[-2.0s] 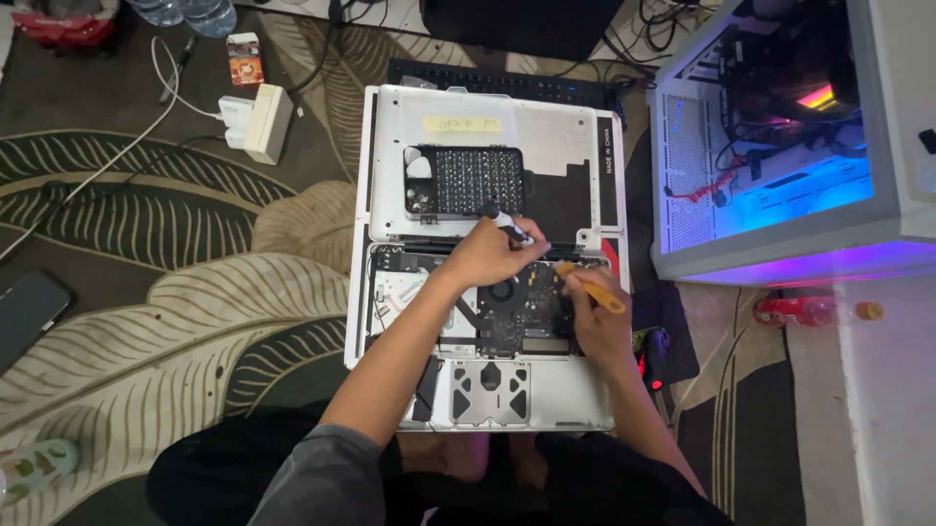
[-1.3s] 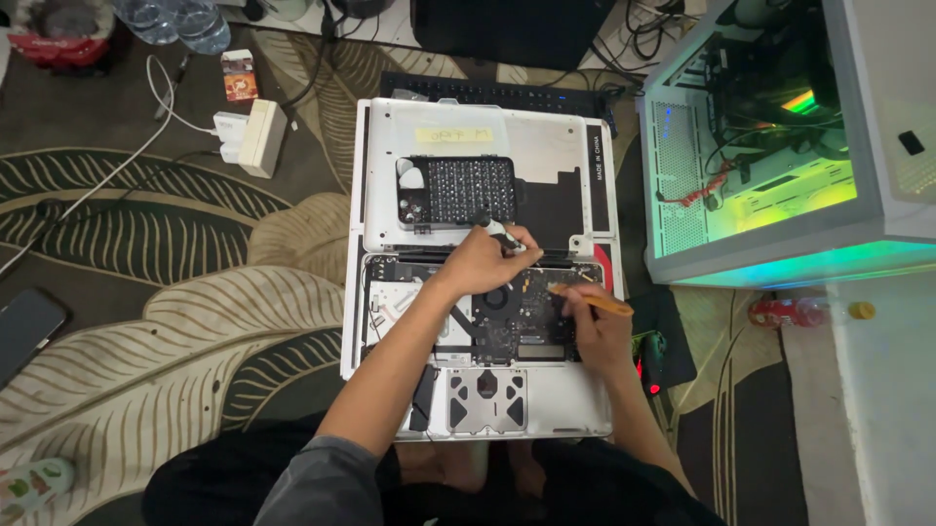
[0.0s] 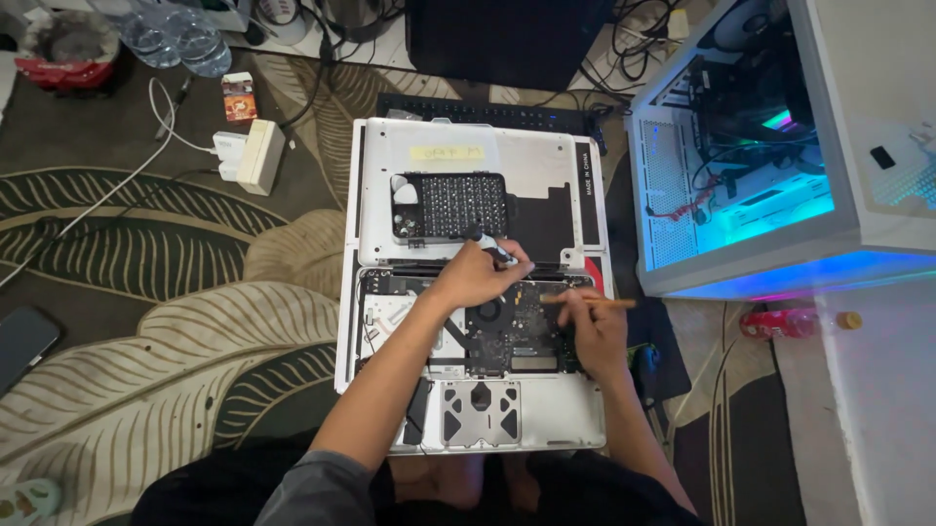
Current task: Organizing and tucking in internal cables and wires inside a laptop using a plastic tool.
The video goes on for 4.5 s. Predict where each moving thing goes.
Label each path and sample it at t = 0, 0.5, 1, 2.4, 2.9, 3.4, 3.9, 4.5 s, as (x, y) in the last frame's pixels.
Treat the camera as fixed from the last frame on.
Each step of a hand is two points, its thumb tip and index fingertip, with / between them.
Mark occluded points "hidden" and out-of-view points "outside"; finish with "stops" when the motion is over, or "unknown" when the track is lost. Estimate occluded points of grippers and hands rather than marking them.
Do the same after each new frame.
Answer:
small brush with orange wooden handle: (588, 301) (583, 303) (593, 297) (618, 315) (629, 317) (622, 317) (628, 317) (618, 314)
right hand: (572, 295)/(559, 308) (566, 296)/(554, 312) (578, 289)/(565, 303) (605, 299)/(586, 314) (615, 298)/(596, 311) (607, 300)/(589, 314) (615, 300)/(594, 314) (606, 301)/(589, 323)

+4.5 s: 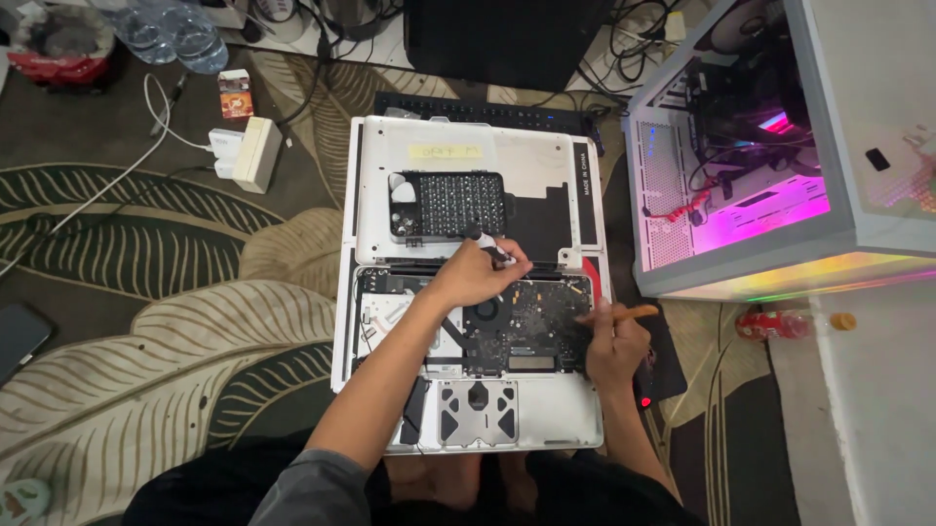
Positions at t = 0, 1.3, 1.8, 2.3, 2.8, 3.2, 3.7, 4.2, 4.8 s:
right hand: (604, 302)/(587, 324) (613, 302)/(588, 323) (606, 303)/(585, 325) (603, 303)/(585, 325) (604, 291)/(587, 296) (600, 284)/(588, 269) (605, 287)/(587, 286) (609, 291)/(591, 306) (605, 295)/(592, 311)

